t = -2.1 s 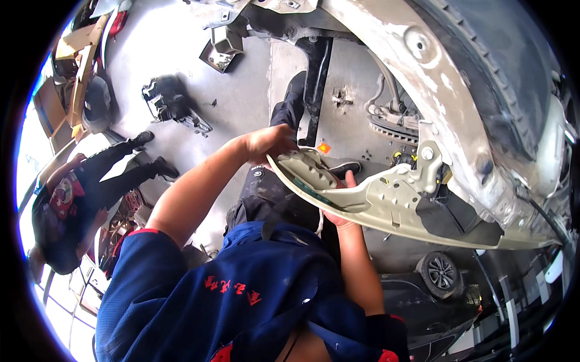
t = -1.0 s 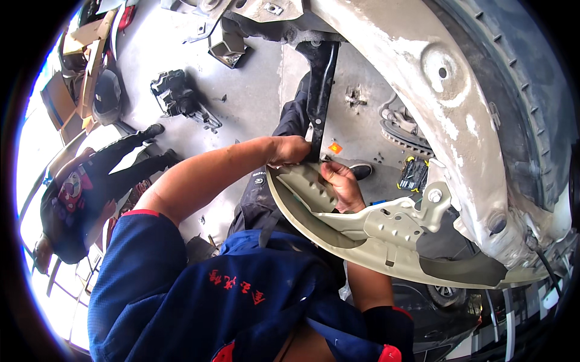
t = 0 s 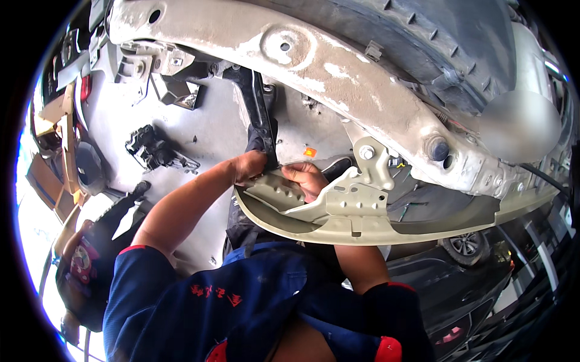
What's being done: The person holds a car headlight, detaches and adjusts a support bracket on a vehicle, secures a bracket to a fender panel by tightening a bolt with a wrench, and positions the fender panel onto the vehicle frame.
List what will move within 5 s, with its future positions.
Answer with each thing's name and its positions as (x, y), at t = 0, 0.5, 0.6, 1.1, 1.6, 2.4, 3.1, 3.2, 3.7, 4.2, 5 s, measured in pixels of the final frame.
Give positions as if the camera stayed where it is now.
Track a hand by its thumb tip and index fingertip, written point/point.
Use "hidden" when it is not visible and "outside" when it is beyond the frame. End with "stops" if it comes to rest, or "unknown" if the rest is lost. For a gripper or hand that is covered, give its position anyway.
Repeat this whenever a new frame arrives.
grey-green fender panel: (362, 215) (343, 209) (346, 207) (328, 117) (300, 88) (261, 140) (280, 117) (281, 115) (281, 120) (308, 134) (343, 152)
left hand: (274, 166)/(284, 170) (279, 163)/(286, 175) (279, 160)/(285, 173) (239, 138)/(249, 131) (267, 149)/(271, 138) (296, 139)/(296, 151) (296, 142)/(298, 139) (296, 143)/(298, 138) (284, 154)/(302, 138) (298, 156)/(310, 151) (297, 147)/(310, 136)
right hand: (287, 169)/(282, 172) (292, 168)/(288, 165) (291, 167)/(291, 161) (274, 186)/(267, 183) (270, 200)/(268, 198) (301, 130)/(302, 130) (283, 170)/(290, 171) stops

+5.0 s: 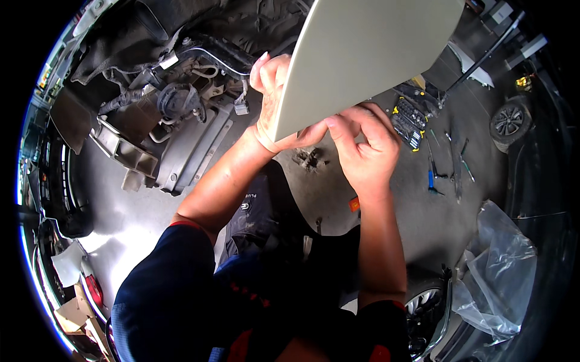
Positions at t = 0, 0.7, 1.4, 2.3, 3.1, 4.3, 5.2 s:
grey-green fender panel: (362, 50) (354, 59) (267, 63) (241, 32) (331, 39) (359, 38) (375, 41)
small silver bolt: (324, 112) (330, 111) hidden (279, 93) (319, 112) hidden hidden
silver ratchet wrench: (319, 226) (319, 226) (319, 226) (315, 225) (352, 113) (343, 112) (349, 116)
left hand: (328, 120)/(324, 86) (328, 116)/(328, 87) (331, 109)/(333, 89) (295, 98)/(297, 86) (315, 112)/(315, 84) (318, 113)/(328, 88) (323, 128)/(332, 87)
right hand: (331, 115)/(341, 108) (332, 113)/(341, 108) (321, 106)/(332, 103) (314, 230)/(317, 229) (340, 115)/(340, 107) (338, 111)/(332, 107) (342, 117)/(341, 108)

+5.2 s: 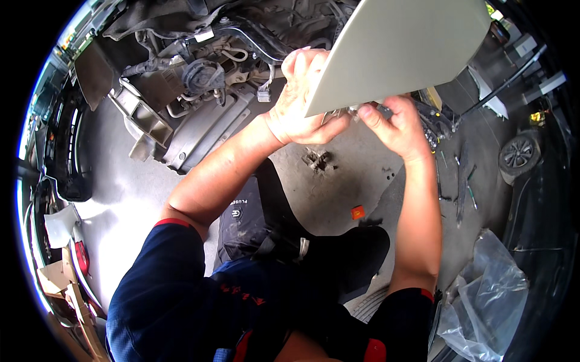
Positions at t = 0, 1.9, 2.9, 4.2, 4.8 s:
grey-green fender panel: (399, 45) (444, 46) (425, 42) (426, 41) (402, 87)
silver ratchet wrench: (367, 109) (354, 141) (353, 156) (345, 138) (343, 144)
left hand: (339, 122)/(353, 83) (331, 108)/(329, 107) (330, 111)/(345, 99) (326, 110)/(338, 99) (319, 136)/(360, 123)
right hand: (359, 111)/(359, 105) (374, 124)/(372, 117) (366, 123)/(365, 121) (366, 123)/(367, 117) (355, 129)/(359, 117)

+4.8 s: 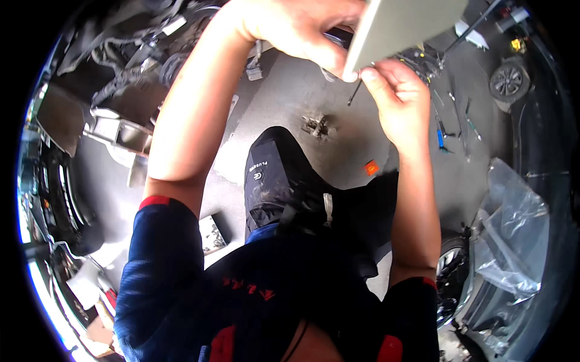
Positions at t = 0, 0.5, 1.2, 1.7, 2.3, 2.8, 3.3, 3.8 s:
grey-green fender panel: (403, 23) (352, 24) (348, 39) (366, 33) (398, 14) (437, 12) (446, 5) (440, 5)
silver ratchet wrench: (356, 89) (365, 70) (357, 76) (359, 83) (358, 97) (366, 92) (367, 98) (366, 99)
left hand: (339, 81)/(373, 62) (378, 56)/(395, 47) (401, 38)/(411, 43) (421, 12)/(426, 31) (433, 10)/(436, 29) (470, 56)/(463, 48) (456, 18)/(457, 34) (456, 14)/(456, 28)
right hand: (365, 71)/(364, 60) (358, 64)/(359, 56) (358, 62)/(362, 47) (364, 60)/(370, 44) (371, 62)/(367, 50) (383, 64)/(377, 65) (379, 67)/(369, 73) (381, 69)/(370, 71)

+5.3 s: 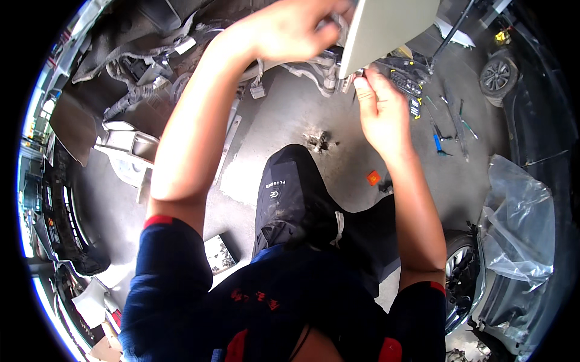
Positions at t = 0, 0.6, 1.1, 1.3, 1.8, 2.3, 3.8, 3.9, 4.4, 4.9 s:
grey-green fender panel: (390, 25) (370, 26) (360, 28) (354, 30) (367, 28) (366, 27) (354, 27) (350, 27) (386, 15) outside
silver ratchet wrench: (356, 89) (357, 81) (343, 102) (340, 107) (351, 86) (342, 110) (349, 81) (336, 83) (336, 104) (335, 127)
left hand: (334, 39)/(351, 25) (359, 76)/(351, 66) (349, 78)/(341, 67) (344, 79)/(337, 69) (354, 80)/(342, 74) (358, 85)/(339, 77) (368, 87)/(335, 76) (357, 84)/(331, 74) (360, 89)/(340, 70) (349, 86)/(345, 58)
right hand: (358, 78)/(361, 68) (359, 80)/(362, 59) (340, 99)/(345, 72) (341, 99)/(346, 66) (356, 93)/(367, 60) (343, 99)/(348, 75) (350, 72)/(356, 68) (332, 96)/(335, 98) (354, 75)/(357, 73) (339, 104)/(333, 106)

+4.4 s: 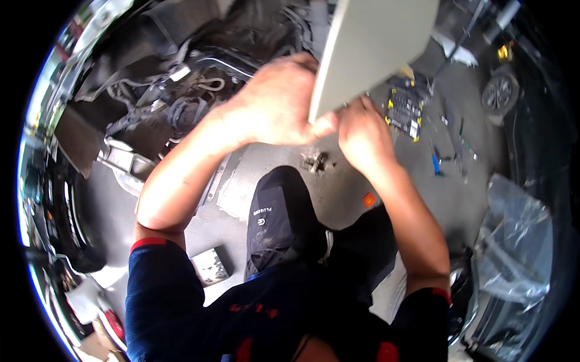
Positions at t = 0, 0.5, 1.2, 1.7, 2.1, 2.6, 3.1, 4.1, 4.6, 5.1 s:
grey-green fender panel: (376, 45) (388, 19) (398, 21) (376, 38) (342, 55) (322, 58) (325, 58) (333, 63) (298, 67) (262, 37)
silver ratchet wrench: (326, 134) (324, 157) hidden hidden (333, 105) (329, 128) (325, 131) (318, 139) (322, 127) (352, 113)
left hand: (345, 126)/(329, 103) (336, 121)/(334, 91) (344, 123)/(342, 92) (337, 123)/(332, 98) (337, 119)/(341, 84) (339, 106)/(334, 78) (331, 97)/(333, 86) (331, 104)/(334, 89) (332, 97)/(329, 93) (299, 110)/(297, 100)
right hand: (344, 105)/(348, 103) (328, 134)/(323, 136) (355, 122)/(352, 114) (340, 121)/(337, 111) (333, 109)/(333, 97) (335, 114)/(323, 135) (335, 116)/(325, 126) (329, 127)/(318, 151) (325, 127)/(312, 154) (357, 120)/(338, 142)

